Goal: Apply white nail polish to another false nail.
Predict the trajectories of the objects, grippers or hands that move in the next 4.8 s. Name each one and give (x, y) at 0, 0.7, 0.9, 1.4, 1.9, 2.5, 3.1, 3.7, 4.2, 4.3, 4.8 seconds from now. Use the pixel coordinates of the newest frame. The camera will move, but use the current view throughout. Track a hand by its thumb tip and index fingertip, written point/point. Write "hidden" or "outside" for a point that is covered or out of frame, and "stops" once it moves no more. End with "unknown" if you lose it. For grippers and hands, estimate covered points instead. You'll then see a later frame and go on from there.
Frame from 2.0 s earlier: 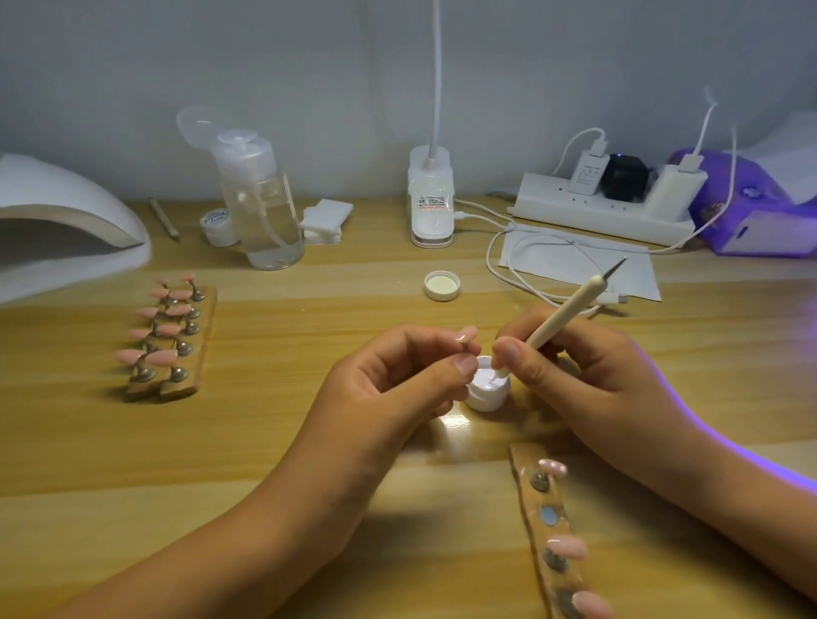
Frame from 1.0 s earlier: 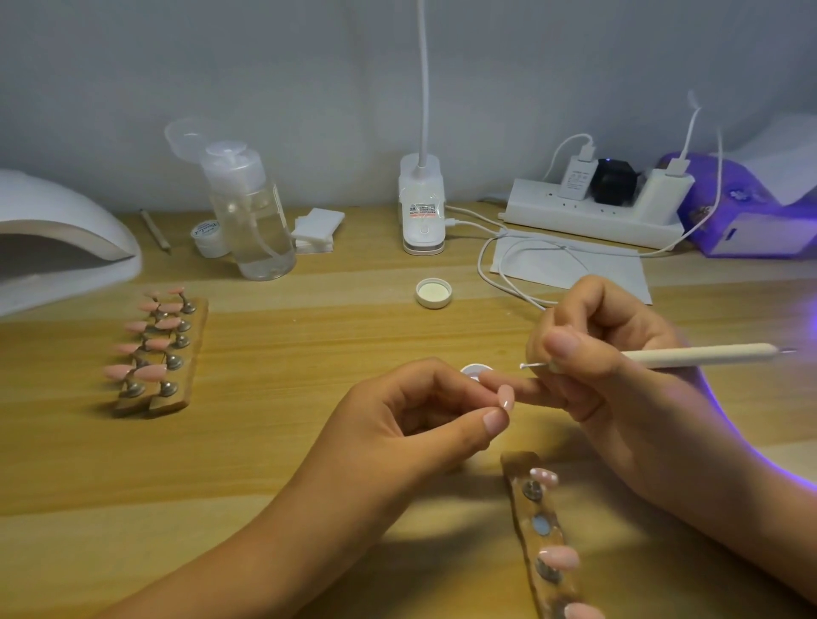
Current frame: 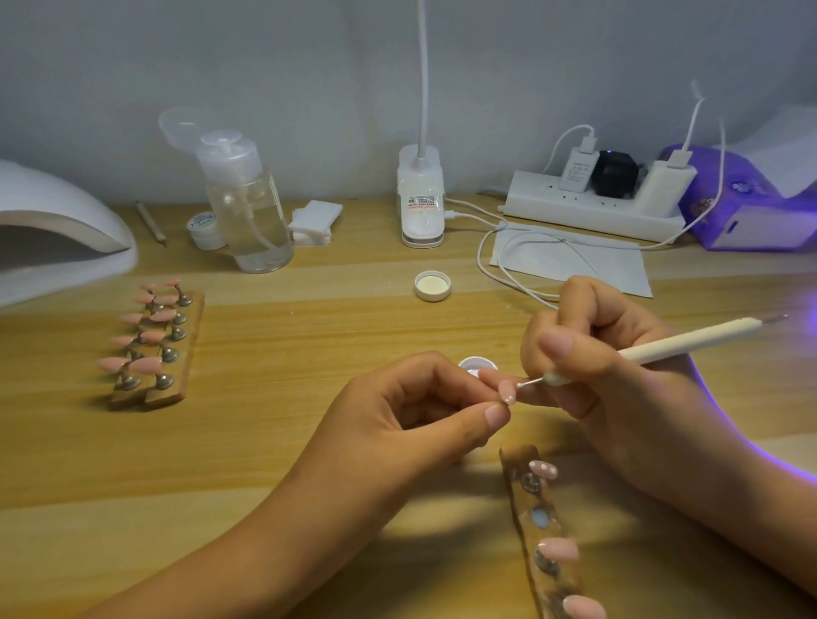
cream-handled dotting tool: (652, 351) (643, 354) (643, 354) (647, 350) (641, 354) (638, 355) (637, 355) (658, 328) (561, 306) (554, 307) (545, 312)
pink false nail on metal stand: (507, 393) (506, 391) (506, 390) (503, 388) (506, 390) (505, 390) (505, 390) (498, 383) (438, 325) (439, 325) (443, 332)
left hand: (510, 422)/(505, 423) (507, 421)/(506, 421) (504, 422)/(507, 422) (504, 417)/(506, 419) (506, 422)/(505, 418) (505, 422)/(504, 418) (506, 423)/(505, 419) (506, 410)/(503, 402) (452, 352)/(455, 343) (450, 349)/(453, 346) (453, 356)/(460, 340)
right hand: (537, 343)/(581, 360) (538, 343)/(579, 367) (530, 345)/(572, 365) (542, 336)/(584, 359) (533, 345)/(575, 366) (530, 348)/(575, 370) (530, 348)/(573, 366) (575, 288)/(576, 311) (502, 348)/(489, 345) (498, 348)/(484, 349) (486, 351)/(481, 351)

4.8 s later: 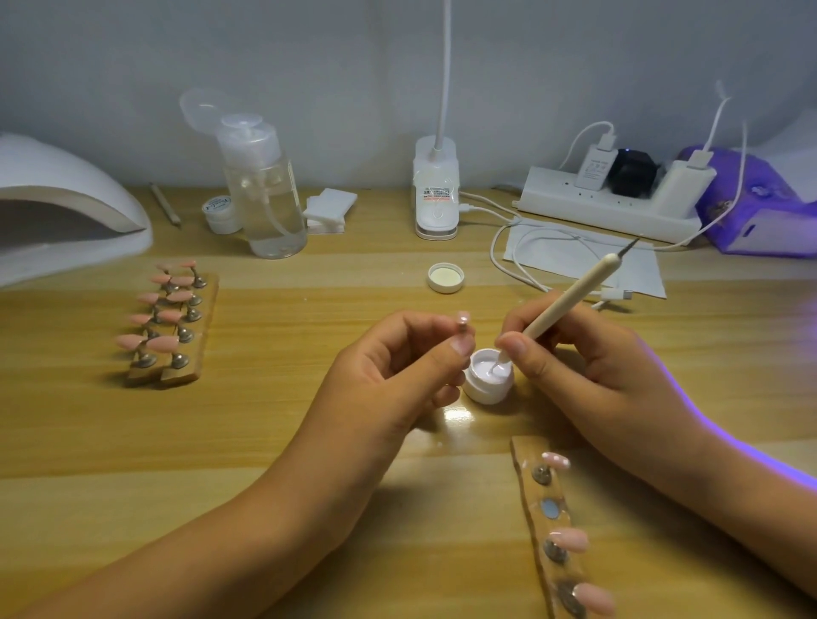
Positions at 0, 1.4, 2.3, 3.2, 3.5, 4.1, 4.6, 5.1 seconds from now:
cream-handled dotting tool: (563, 305) (657, 347) (657, 347) (656, 346) (654, 346) (607, 286) (568, 312) (676, 336)
pink false nail on metal stand: (462, 320) (518, 376) (518, 377) (519, 377) (519, 379) (465, 318) (468, 322) (499, 362)
left hand: (471, 345)/(478, 329) (521, 404)/(525, 396) (523, 404)/(521, 395) (530, 408)/(519, 395) (525, 405)/(518, 394) (473, 342)/(473, 336) (474, 343)/(474, 335) (505, 385)/(506, 372)
right hand: (503, 342)/(497, 343) (555, 334)/(591, 350) (554, 337)/(595, 351) (554, 337)/(593, 354) (555, 337)/(591, 353) (530, 310)/(520, 318) (502, 345)/(498, 350) (575, 309)/(602, 306)

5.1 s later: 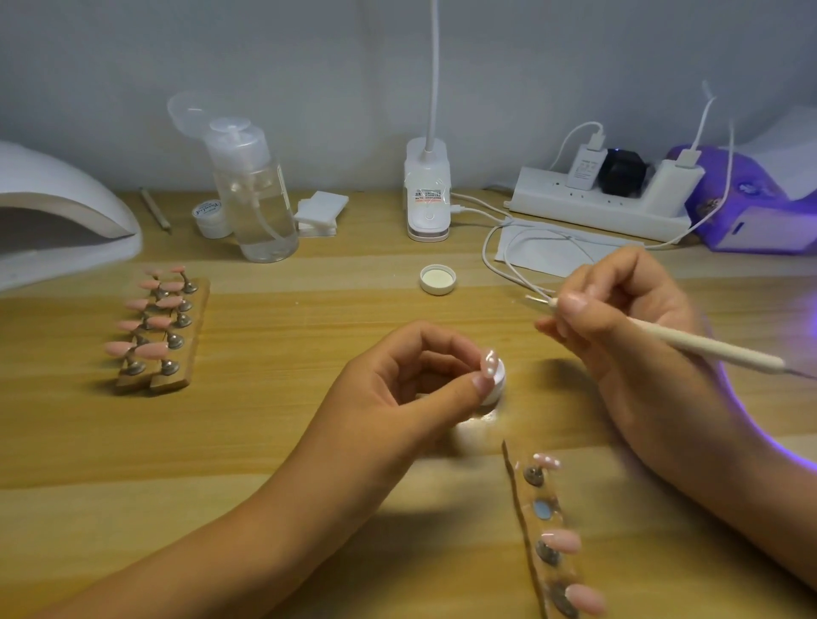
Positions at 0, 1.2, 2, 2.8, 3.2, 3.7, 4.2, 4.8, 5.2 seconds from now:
cream-handled dotting tool: (664, 334) (644, 347) (643, 348) (643, 348) (641, 347) (641, 347) (641, 321) (652, 313) (657, 311)
pink false nail on metal stand: (489, 364) (509, 387) (508, 388) (510, 388) (509, 388) (509, 388) (501, 380) (550, 498) (559, 504)
left hand: (495, 386)/(496, 373) (520, 413)/(507, 402) (516, 414)/(506, 403) (515, 413)/(507, 404) (519, 413)/(507, 404) (518, 415)/(507, 404) (506, 407)/(517, 393) (562, 523)/(555, 516) (536, 523)/(538, 513)
right hand: (564, 309)/(590, 305) (545, 338)/(582, 354) (543, 340)/(582, 354) (544, 340)/(578, 353) (542, 340)/(577, 352) (545, 334)/(578, 347) (563, 272)/(590, 322) (577, 260)/(601, 309) (589, 247)/(595, 300)

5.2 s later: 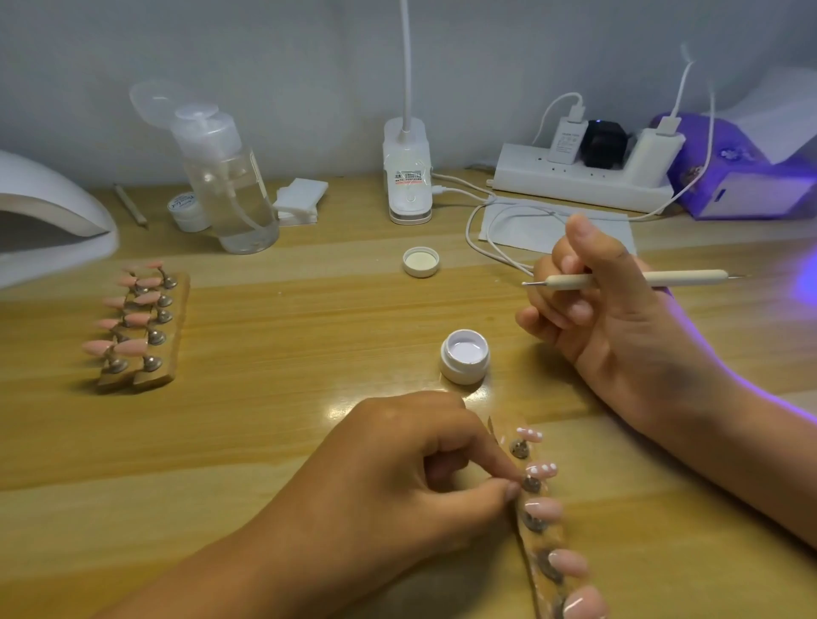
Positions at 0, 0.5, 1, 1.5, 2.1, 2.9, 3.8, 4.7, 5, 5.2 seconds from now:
cream-handled dotting tool: (633, 279) (590, 260) (556, 262) (525, 283) (584, 251) (620, 311) (625, 298) (553, 274) (525, 284) (518, 289)
pink false nail on metal stand: (541, 512) (552, 526) (410, 299) (426, 301) (429, 303) (492, 355) (491, 352) (418, 292) (423, 298) (426, 298)
left hand: (520, 494)/(522, 484) (549, 511)/(541, 512) (437, 334)/(445, 318) (431, 322)/(434, 309) (435, 329)/(443, 312) (494, 383)/(498, 381) (494, 380)/(499, 382) (434, 319)/(436, 307) (433, 323)/(443, 310) (436, 324)/(444, 303)
right hand: (564, 218)/(572, 271) (514, 277)/(495, 262) (492, 305)/(481, 305) (477, 324)/(464, 325) (511, 282)/(528, 273) (530, 299)/(575, 316) (563, 250)/(571, 308) (496, 304)/(480, 307) (482, 318)/(470, 326) (477, 321)/(463, 328)

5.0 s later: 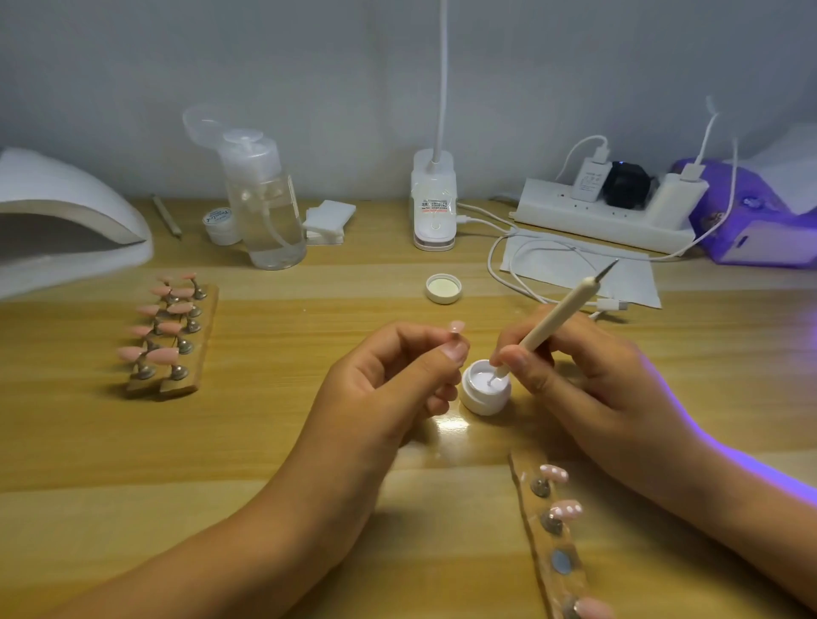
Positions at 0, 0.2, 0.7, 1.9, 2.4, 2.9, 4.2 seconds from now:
cream-handled dotting tool: (553, 322) (545, 326) (630, 303) (650, 359) stops
pink false nail on metal stand: (456, 331) (458, 331) (462, 334) (511, 382) (510, 382) (510, 380) (515, 387)
left hand: (464, 355)/(472, 343) (467, 357)/(473, 336) (477, 362)/(475, 342) (521, 408)/(510, 399) (522, 408)/(510, 397) (517, 407)/(513, 399) (520, 413)/(512, 404)
right hand: (509, 352)/(495, 358) (503, 354)/(488, 360) (561, 314)/(561, 311) (556, 343)/(596, 361) (552, 346)/(592, 365) (554, 346)/(594, 364) (560, 331)/(597, 359)

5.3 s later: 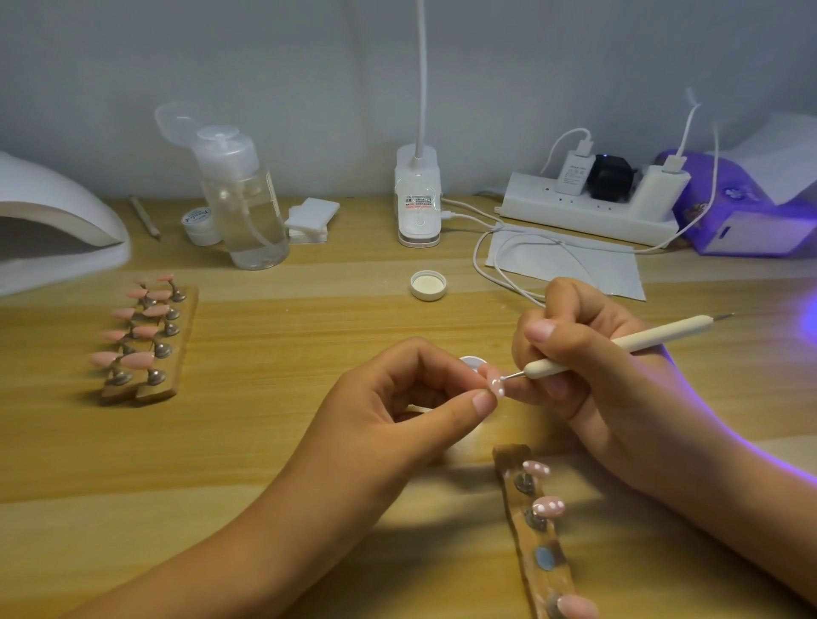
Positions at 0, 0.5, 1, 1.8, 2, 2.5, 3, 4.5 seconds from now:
cream-handled dotting tool: (619, 346) (619, 346) (618, 346) (584, 283) (562, 303) (543, 319) (619, 277) (629, 352)
pink false nail on metal stand: (495, 383) (496, 383) (495, 382) (439, 329) (444, 333) (450, 340) (489, 381) (500, 397)
left hand: (498, 407)/(494, 400) (498, 407)/(496, 398) (500, 406)/(493, 397) (444, 352)/(445, 345) (447, 355)/(450, 349) (455, 359)/(457, 353) (499, 405)/(497, 388) (508, 424)/(500, 416)
right hand: (534, 334)/(569, 352) (533, 336)/(573, 352) (535, 337)/(571, 352) (533, 291)/(511, 310) (500, 323)/(492, 342) (487, 346)/(476, 360) (548, 298)/(560, 292) (515, 348)/(569, 359)

